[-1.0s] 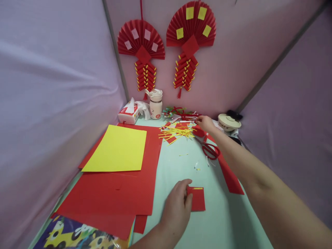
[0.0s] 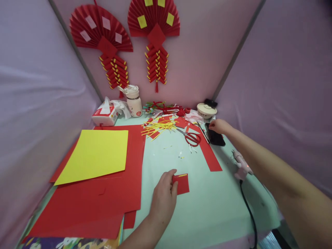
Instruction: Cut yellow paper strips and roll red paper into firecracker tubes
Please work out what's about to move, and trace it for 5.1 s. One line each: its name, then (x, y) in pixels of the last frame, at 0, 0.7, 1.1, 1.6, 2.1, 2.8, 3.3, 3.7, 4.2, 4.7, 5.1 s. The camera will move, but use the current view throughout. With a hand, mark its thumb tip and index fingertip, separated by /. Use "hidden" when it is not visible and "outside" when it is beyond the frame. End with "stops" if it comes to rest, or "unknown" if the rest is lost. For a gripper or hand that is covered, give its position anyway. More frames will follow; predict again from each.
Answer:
small red paper rectangle with yellow strip: (181, 184) (181, 184) (181, 181) (181, 181) (181, 181) (181, 181) (197, 194) (190, 190) (185, 186) stops
left hand: (175, 181)/(177, 172) (171, 181)/(176, 170) (171, 182)/(176, 170) (171, 181)/(176, 170) (171, 181)/(175, 170) (170, 182)/(175, 170) (186, 192)/(193, 182) (179, 190)/(186, 176) (173, 188)/(180, 173) (174, 184)/(178, 173) (176, 182)/(179, 173)
right hand: (209, 127)/(210, 129) (190, 124)/(190, 126) (209, 118)/(208, 118) (223, 123)/(222, 124) (211, 130)/(210, 132) (197, 133)/(197, 135) (221, 126)/(217, 126) (184, 152)/(183, 153) (164, 134)/(164, 126) (178, 126)/(181, 119) (179, 127)/(181, 124)

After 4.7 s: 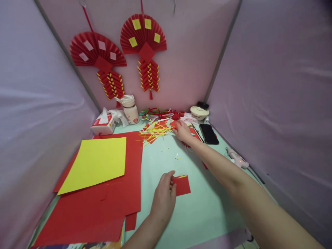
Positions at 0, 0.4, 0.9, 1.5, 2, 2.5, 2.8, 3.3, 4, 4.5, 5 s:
large yellow paper sheet: (97, 163) (97, 163) (97, 163) (97, 163) (98, 153) (95, 155) (103, 162) (106, 160) stops
thin white tape roll: hidden hidden hidden hidden (112, 168) (111, 170) (176, 142) (181, 168) (178, 168) (179, 167) (174, 167)
left hand: (172, 185)/(176, 174) (174, 183)/(176, 174) (174, 186)/(178, 176) (154, 185)/(155, 166) (83, 168)/(91, 174) (81, 168)/(86, 178) (123, 185)/(113, 166) (173, 170)/(174, 170) (173, 170)/(170, 168) (171, 172)/(172, 172) (172, 170)/(169, 171)
right hand: (174, 129)/(177, 122) (175, 130)/(176, 127) (190, 192)/(187, 180) (195, 203)/(193, 188) (189, 199)/(185, 185) (117, 171)/(117, 174) (181, 147)/(182, 148) (191, 162)/(188, 166) (188, 165)/(184, 161) (188, 166)/(185, 162) (185, 166)/(183, 161)

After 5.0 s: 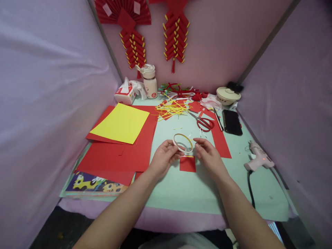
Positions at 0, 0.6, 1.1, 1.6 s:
left hand: (180, 145)/(177, 146) (187, 158)/(190, 161) (182, 147)/(178, 143) (181, 148)/(177, 141)
right hand: (194, 146)/(193, 141) (189, 153)/(188, 150) (196, 146)/(193, 144) (194, 148)/(192, 141)

